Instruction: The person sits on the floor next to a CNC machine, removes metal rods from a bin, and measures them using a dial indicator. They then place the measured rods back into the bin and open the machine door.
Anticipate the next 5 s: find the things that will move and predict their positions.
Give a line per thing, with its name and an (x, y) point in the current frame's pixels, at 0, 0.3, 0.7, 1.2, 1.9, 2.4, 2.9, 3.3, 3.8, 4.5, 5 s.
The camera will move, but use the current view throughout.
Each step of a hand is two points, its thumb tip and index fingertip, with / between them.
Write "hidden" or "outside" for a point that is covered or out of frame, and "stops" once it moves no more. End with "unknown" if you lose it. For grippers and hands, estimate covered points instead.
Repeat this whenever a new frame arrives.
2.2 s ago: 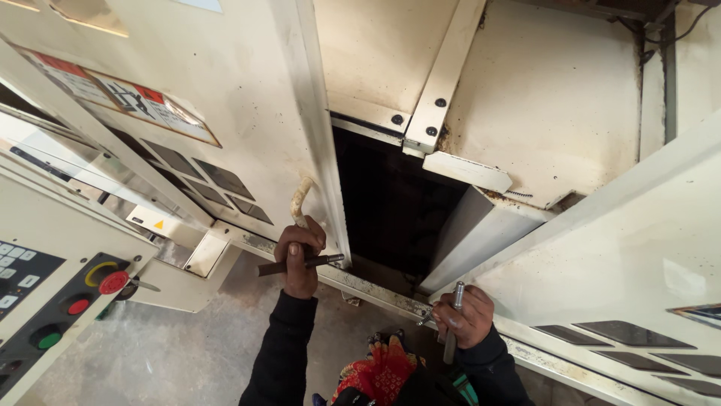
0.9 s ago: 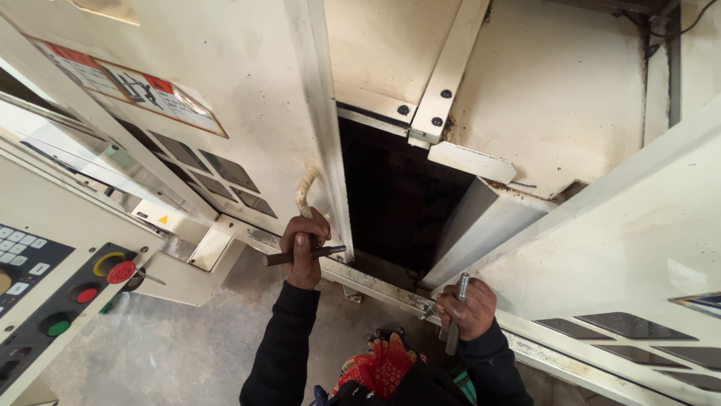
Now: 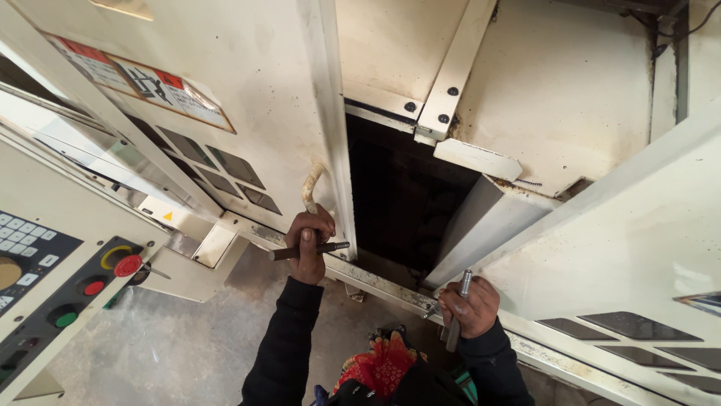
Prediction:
shiny metal rod: (458, 310) (458, 311) (457, 309) (459, 309) (459, 311) (456, 318) (454, 320) (452, 320) (453, 321) (452, 320) (446, 320)
cream sliding machine door: (620, 250) (621, 250) (625, 249) (627, 248) (630, 250) (628, 261) (624, 266) (624, 267) (626, 266) (627, 260) (633, 257)
left hand: (307, 229)/(326, 229) (309, 229)/(326, 229) (307, 229)/(326, 229) (311, 229)/(329, 229) (312, 233)/(329, 232) (304, 241)/(321, 237) (299, 244)/(318, 240) (299, 244)/(316, 240) (300, 244)/(316, 240) (298, 243)/(315, 236) (291, 245)/(308, 233)
right hand: (442, 289)/(445, 292) (441, 289)/(446, 292) (439, 290)/(444, 292) (441, 289)/(446, 291) (444, 289)/(446, 292) (437, 296)/(442, 299) (437, 298)/(439, 301) (432, 297)/(437, 302) (434, 297)/(438, 304) (431, 300)/(437, 302) (426, 298)/(432, 303)

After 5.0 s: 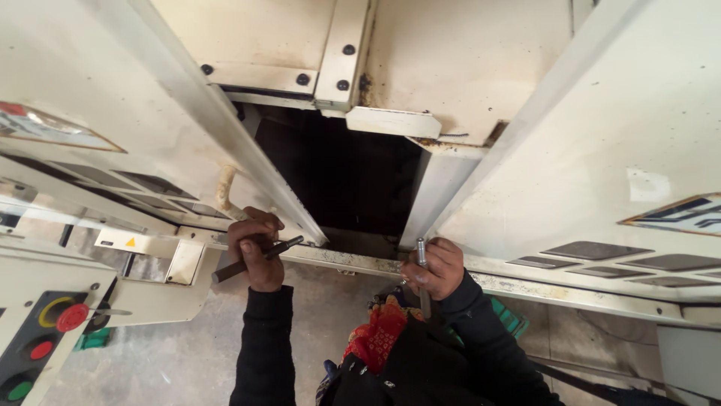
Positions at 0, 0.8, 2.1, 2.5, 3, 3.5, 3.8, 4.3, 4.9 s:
dark metal rod: (258, 258) (258, 258) (268, 255) (277, 254) (290, 251) (291, 252) (281, 249) (217, 236) (154, 211)
shiny metal rod: (424, 279) (424, 280) (432, 275) (438, 270) (443, 263) (459, 258) (466, 258) (532, 263) (703, 291)
cream sliding machine door: (124, 130) (125, 126) (104, 132) (98, 135) (92, 111) (93, 116) (89, 115) outside (17, 143)
cream sliding machine door: (586, 175) (587, 176) (584, 176) (595, 175) (635, 177) (634, 183) (637, 187) (661, 214) outside
left hand: (246, 247)/(264, 229) (249, 245)/(267, 230) (262, 244)/(281, 230) (277, 241)/(295, 226) (291, 240)/(323, 227) (297, 238)/(328, 230) (289, 238)/(316, 235) (219, 212)/(248, 219) (129, 190)/(170, 192)
right hand: (401, 262)/(407, 266) (402, 262)/(407, 268) (410, 259)/(415, 262) (419, 254)/(422, 256) (427, 244)/(431, 246) (448, 235)/(449, 239) (460, 232)/(457, 235) (525, 243)/(527, 243) outside/(706, 271)

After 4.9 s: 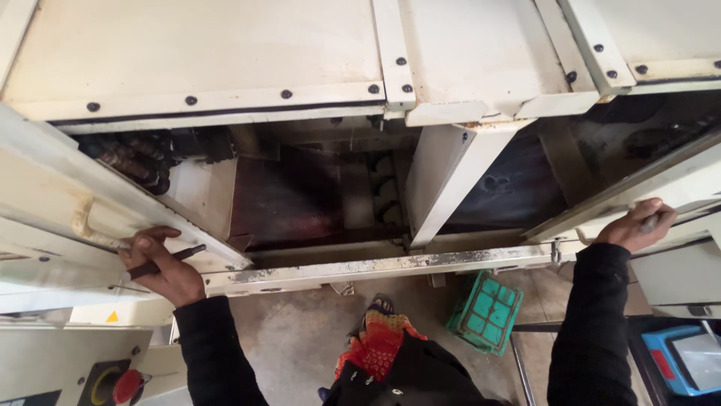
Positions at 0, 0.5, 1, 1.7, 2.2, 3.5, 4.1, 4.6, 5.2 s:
dark metal rod: (164, 262) (171, 268) (177, 269) (139, 270) (246, 304) outside (264, 358) (177, 245) (180, 255)
shiny metal rod: (650, 222) (574, 235) (505, 243) (490, 246) (491, 237) hidden (488, 216) (488, 219) (490, 228)
cream sliding machine door: (73, 197) (78, 202) (57, 197) (51, 207) (65, 226) (65, 226) (65, 226) (77, 206) (62, 211)
cream sliding machine door: (670, 192) (631, 184) (574, 178) (575, 174) (531, 181) (473, 194) (481, 189) (511, 187) (530, 176)
left hand: (141, 243)/(175, 240) (156, 245)/(184, 241) (160, 245)/(186, 245) (115, 254)/(144, 250) (228, 298)/(238, 281) outside (258, 338)/(258, 319) (161, 221)/(153, 203) (168, 226)/(187, 217)
right hand: (663, 197)/(647, 207) (584, 212)/(581, 213) (500, 224)/(504, 224) (482, 229)/(490, 228) (490, 219)/(492, 216) (483, 192)/(488, 191) (482, 200)/(488, 196) (480, 206)/(483, 207) (480, 217)/(487, 214)

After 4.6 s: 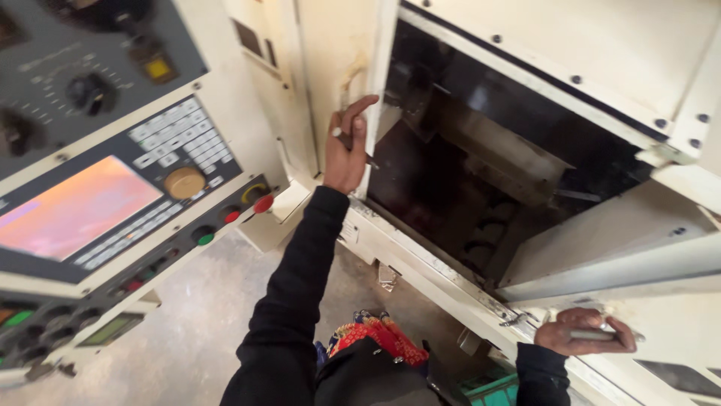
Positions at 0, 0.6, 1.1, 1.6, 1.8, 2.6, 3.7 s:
dark metal rod: (351, 144) (342, 154) (339, 153) (338, 153) (337, 152) (329, 150) hidden
shiny metal rod: (599, 335) (596, 345) (594, 347) (593, 347) (592, 346) (585, 349) (553, 344)
cream sliding machine door: (344, 68) (325, 65) (322, 61) (323, 54) (322, 48) (316, 49) (341, 141)
cream sliding machine door: (653, 327) (691, 334) (696, 338) (709, 337) (708, 336) outside outside
left hand: (360, 120)/(360, 104) (355, 127)/(364, 132) (350, 127)/(361, 134) (348, 125)/(358, 134) (347, 125)/(357, 133) (339, 125)/(349, 131) (300, 126)/(311, 126)
right hand: (602, 317)/(602, 322) (596, 327)/(601, 330) (593, 327)/(602, 331) (589, 327)/(600, 332) (588, 327)/(599, 332) (580, 328)/(593, 335) (550, 323)/(567, 331)

